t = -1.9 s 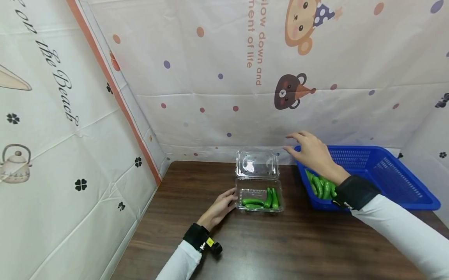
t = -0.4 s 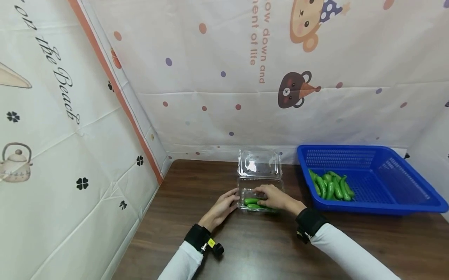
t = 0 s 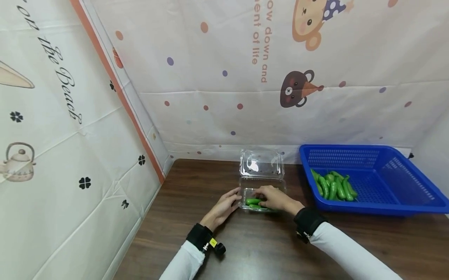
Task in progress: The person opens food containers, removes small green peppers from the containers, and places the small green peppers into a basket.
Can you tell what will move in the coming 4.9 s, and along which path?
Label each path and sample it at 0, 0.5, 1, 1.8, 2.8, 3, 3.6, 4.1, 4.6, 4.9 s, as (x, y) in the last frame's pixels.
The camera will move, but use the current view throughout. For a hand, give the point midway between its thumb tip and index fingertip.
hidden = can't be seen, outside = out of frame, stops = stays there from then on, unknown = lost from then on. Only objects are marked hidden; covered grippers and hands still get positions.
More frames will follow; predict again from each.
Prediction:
pair of small green peppers: (254, 204) (254, 202) (254, 195) (253, 183) (279, 145) (287, 143) (321, 140) (330, 150) (330, 168) (330, 177)
right hand: (257, 202) (255, 200) (255, 192) (259, 178) (287, 139) (296, 135) (334, 133) (343, 146) (342, 166) (341, 175)

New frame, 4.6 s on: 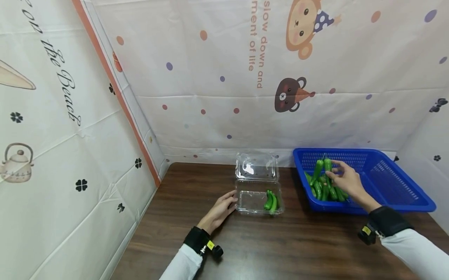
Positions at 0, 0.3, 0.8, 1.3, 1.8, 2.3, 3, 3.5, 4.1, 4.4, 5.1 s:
pair of small green peppers: (322, 169) (322, 178) (324, 184) (325, 186) (325, 186) (325, 186) hidden hidden hidden hidden hidden
small green pepper: (269, 200) (269, 200) (269, 200) (269, 200) (269, 200) (269, 200) (269, 200) (269, 200) (266, 204) (263, 202) (259, 193)
right hand: (333, 168) (332, 176) (329, 185) (331, 174) (319, 148) (293, 146) (267, 184) (267, 199) (267, 208) (263, 208) (258, 196)

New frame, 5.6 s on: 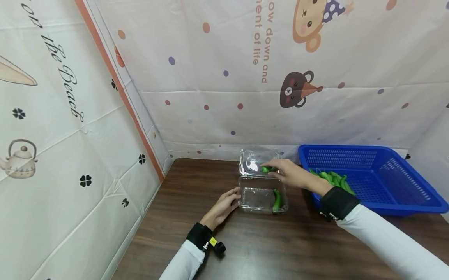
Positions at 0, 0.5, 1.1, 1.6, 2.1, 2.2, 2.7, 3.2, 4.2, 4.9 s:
small green pepper: (267, 170) (283, 150) (300, 138) (318, 138) (332, 154) (332, 157) (328, 176) (328, 178) hidden hidden
right hand: (267, 171) (282, 151) (300, 138) (319, 138) (333, 156) (333, 160) (331, 178) (330, 179) (284, 168) (270, 200)

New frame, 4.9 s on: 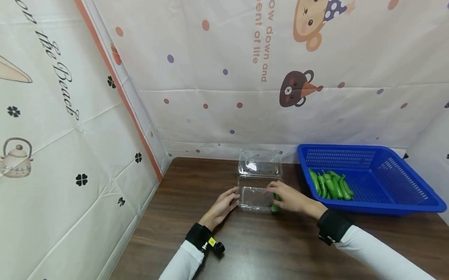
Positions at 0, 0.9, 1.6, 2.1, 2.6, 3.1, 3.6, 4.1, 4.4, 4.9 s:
small green pepper: (276, 201) (272, 205) (265, 203) (262, 185) (272, 146) (297, 130) (319, 135) (325, 156) (322, 168) (319, 174)
right hand: (270, 199) (273, 210) (265, 207) (261, 188) (270, 147) (296, 131) (320, 136) (325, 157) (322, 168) (320, 174)

